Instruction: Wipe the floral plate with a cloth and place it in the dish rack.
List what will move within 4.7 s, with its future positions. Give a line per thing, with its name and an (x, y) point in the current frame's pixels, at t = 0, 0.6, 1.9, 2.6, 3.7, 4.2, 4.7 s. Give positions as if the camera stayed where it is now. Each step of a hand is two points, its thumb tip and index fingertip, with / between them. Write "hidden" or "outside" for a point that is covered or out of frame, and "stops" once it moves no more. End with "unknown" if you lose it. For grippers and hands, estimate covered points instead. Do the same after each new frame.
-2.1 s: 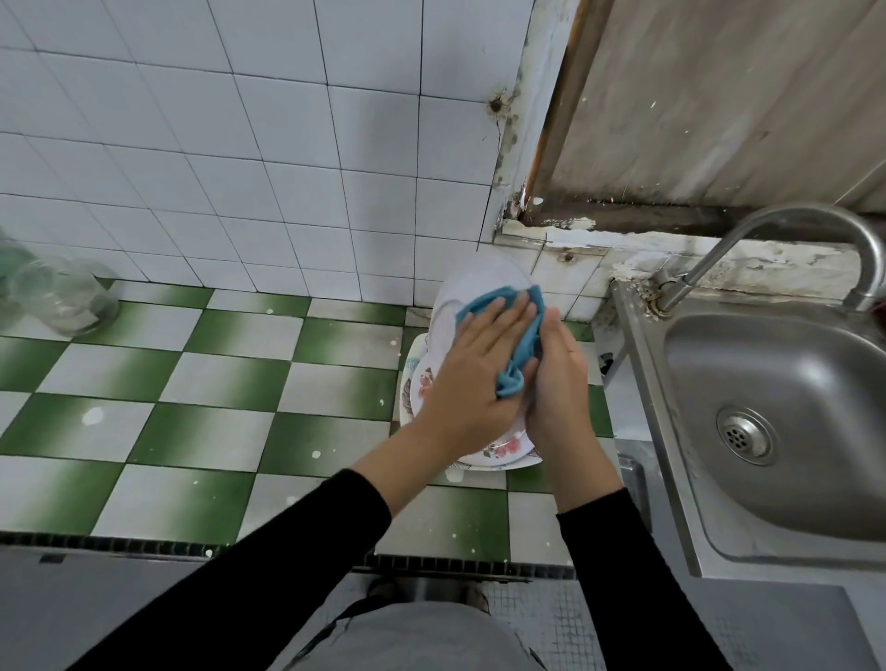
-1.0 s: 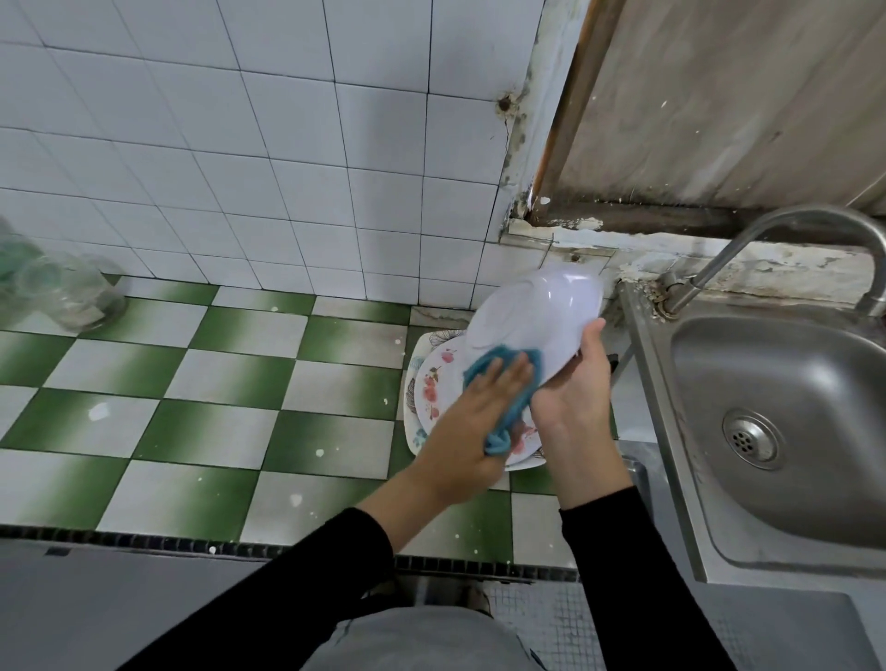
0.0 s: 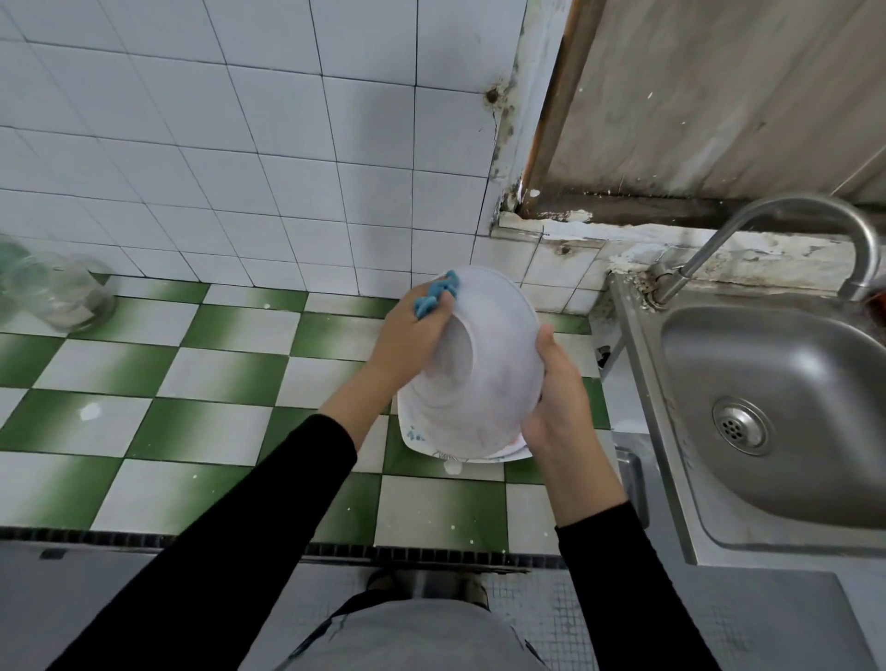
blue cloth: (436, 293) (478, 339) (427, 338) (360, 339) outside outside outside
deep floral plate: (471, 362) (475, 354) (476, 324) (472, 326) outside outside outside
left hand: (454, 292)/(455, 282) (498, 357)/(497, 307) (446, 341)/(442, 315) (393, 333)/(382, 313) outside outside outside
right hand: (540, 325)/(506, 326) (548, 329)/(513, 326) (533, 325)/(532, 340) (523, 358)/(519, 353) outside outside outside

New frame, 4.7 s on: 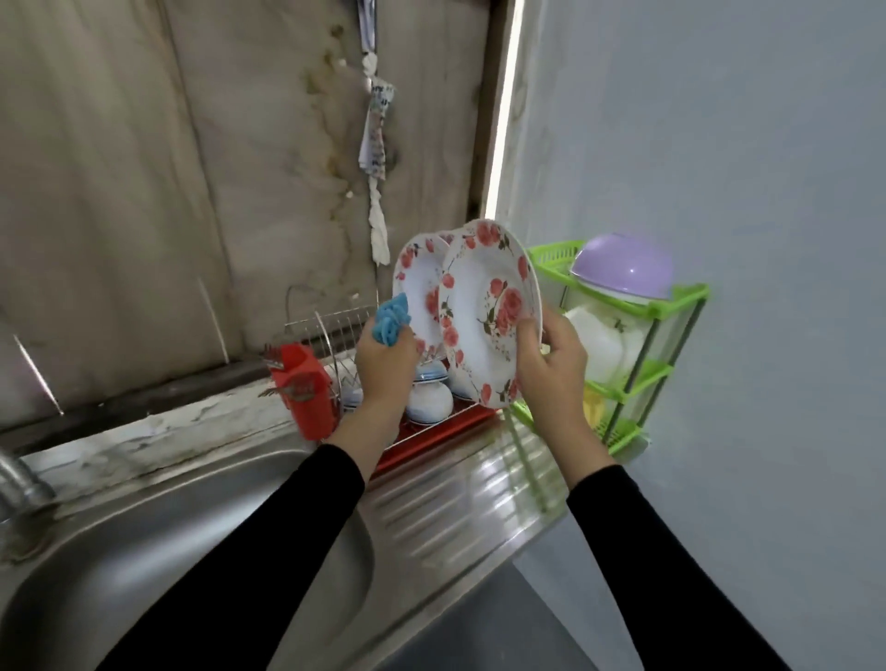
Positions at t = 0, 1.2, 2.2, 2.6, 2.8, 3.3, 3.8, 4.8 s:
blue cloth: (390, 320) (372, 313) outside outside outside outside outside outside
deep floral plate: (489, 313) (425, 280) (416, 341) hidden hidden hidden hidden hidden
left hand: (405, 326)/(403, 319) (380, 316)/(379, 308) outside outside outside outside outside outside
right hand: (528, 313)/(517, 298) (422, 298)/(443, 263) (202, 656)/(191, 629) outside outside outside outside outside

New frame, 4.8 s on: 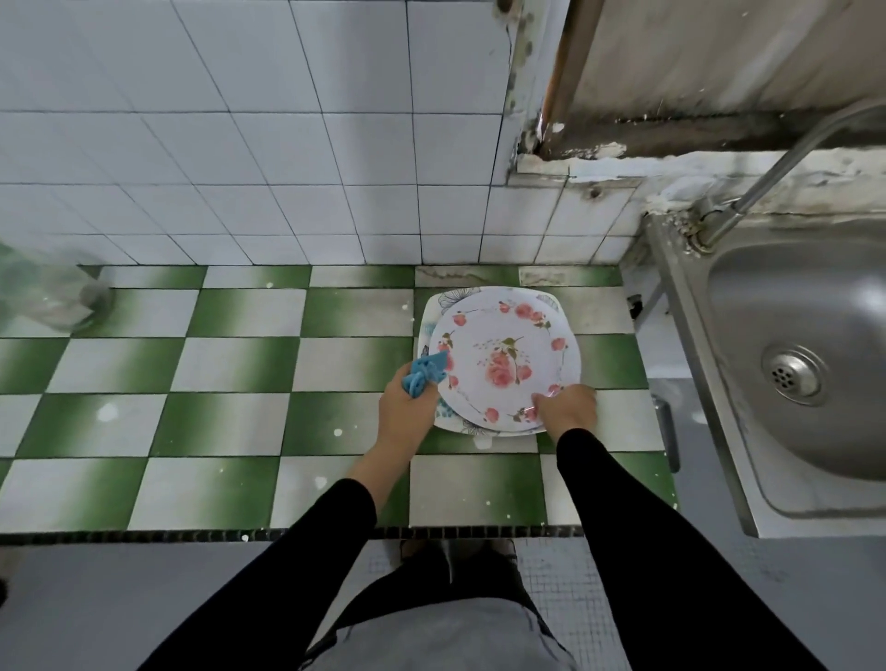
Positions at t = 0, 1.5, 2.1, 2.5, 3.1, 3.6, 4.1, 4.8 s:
blue cloth: (424, 372) (421, 363) (427, 364) (443, 338) (545, 324) (545, 310) (528, 243) (502, 243)
flat floral plate: (504, 360) (537, 372) (531, 356) (533, 330) (510, 305) (502, 290) (483, 284) (481, 318)
left hand: (433, 374)/(428, 367) (430, 361)/(428, 354) (435, 357)/(432, 352) (454, 338)/(441, 322) (569, 345)/(556, 287) (572, 331)/(558, 269) (552, 269)/(529, 207) (529, 260)/(500, 203)
right hand: (535, 398)/(561, 402) (584, 399)/(585, 383) (596, 344)/(569, 344) (609, 316)/(564, 306) (606, 286)/(535, 281) (605, 269)/(531, 269) (602, 252)/(524, 239) (601, 272)/(514, 263)

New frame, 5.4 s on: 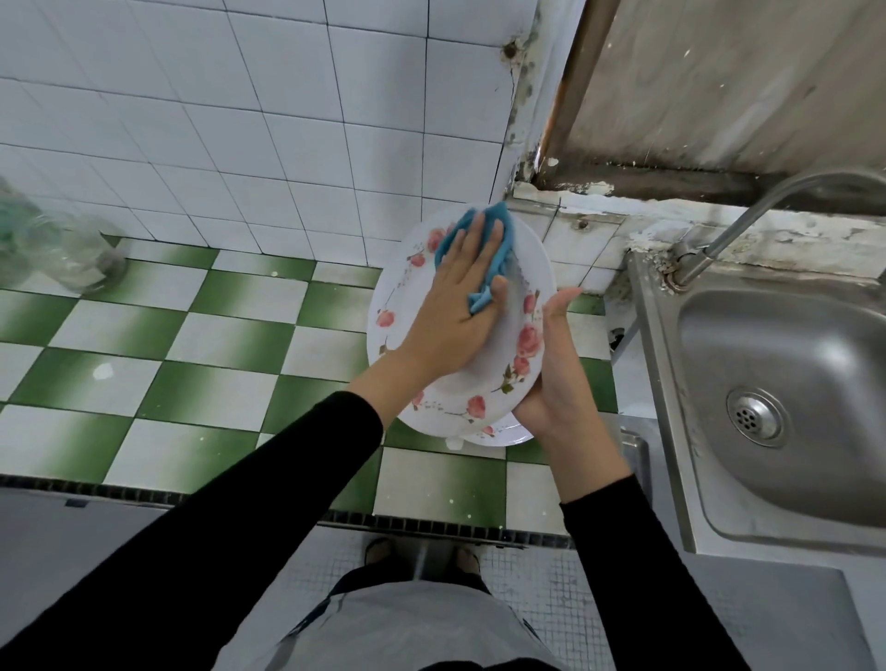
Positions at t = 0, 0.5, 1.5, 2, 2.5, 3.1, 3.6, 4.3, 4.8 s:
blue cloth: (480, 252) (490, 259) (435, 342) (459, 279) (502, 368) (487, 390) (373, 350) (430, 333) (469, 310)
flat floral plate: (461, 321) (451, 326) (510, 326) (457, 361) (484, 337) (505, 327) (474, 323) (457, 328) (446, 342)
left hand: (498, 274)/(489, 222) (507, 277)/(500, 226) (455, 363)/(453, 319) (478, 298)/(471, 257) (520, 397)/(521, 341) (502, 426)/(508, 361) (415, 341)/(402, 317) (449, 330)/(445, 309) (477, 348)/(484, 289)
right hand: (567, 284)/(493, 273) (563, 298)/(493, 280) (626, 328)/(557, 288) (570, 343)/(504, 322) (582, 312)/(508, 304) (610, 291)/(536, 283) (556, 331)/(545, 341) (510, 310)/(484, 307) (507, 299)/(481, 298)

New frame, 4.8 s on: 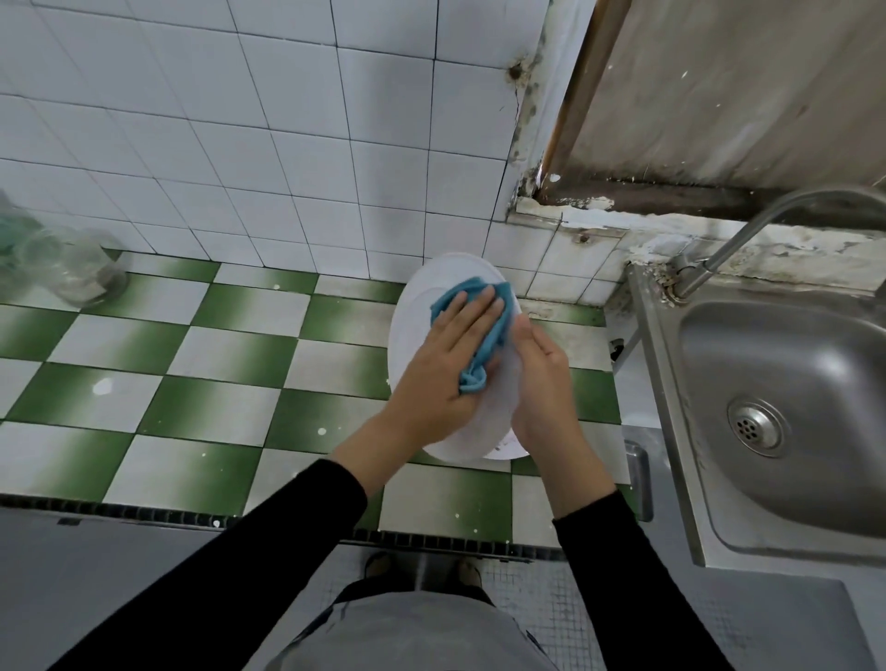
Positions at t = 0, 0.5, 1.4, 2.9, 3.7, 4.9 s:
blue cloth: (478, 325) (466, 291) (502, 340) (465, 344) (343, 338) (471, 388)
flat floral plate: (455, 357) (452, 355) (458, 332) (469, 313) (459, 325) (470, 322)
left hand: (487, 363)/(493, 304) (480, 318)/(474, 263) (499, 380)/(528, 323) (472, 368)/(479, 325) (376, 333)/(371, 315) (485, 416)/(494, 362)
right hand: (515, 315)/(490, 313) (514, 316)/(489, 314) (544, 325)/(508, 317) (536, 297)/(512, 295) (545, 346)/(528, 334) (548, 310)/(508, 310)

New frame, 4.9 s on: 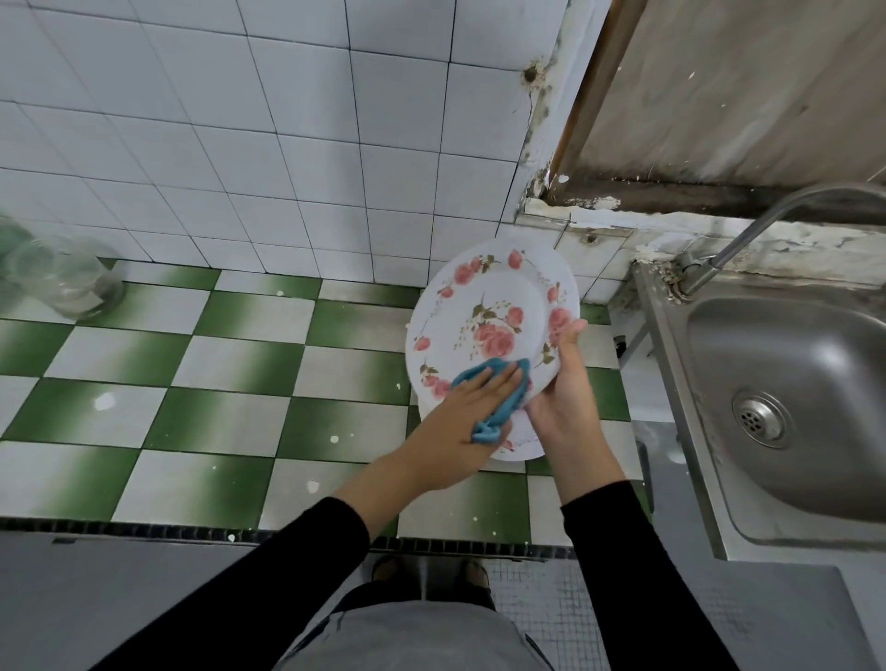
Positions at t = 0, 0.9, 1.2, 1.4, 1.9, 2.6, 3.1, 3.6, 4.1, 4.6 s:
blue cloth: (496, 393) (476, 352) (646, 418) (852, 527) outside outside outside outside outside outside
flat floral plate: (491, 327) (596, 372) (793, 464) outside outside outside outside outside outside outside
left hand: (511, 421)/(518, 366) (487, 331)/(482, 337) (676, 430)/(651, 406) outside/(835, 505) outside outside outside outside outside outside
right hand: (573, 313)/(527, 313) (672, 396)/(662, 385) outside outside outside outside outside outside outside outside

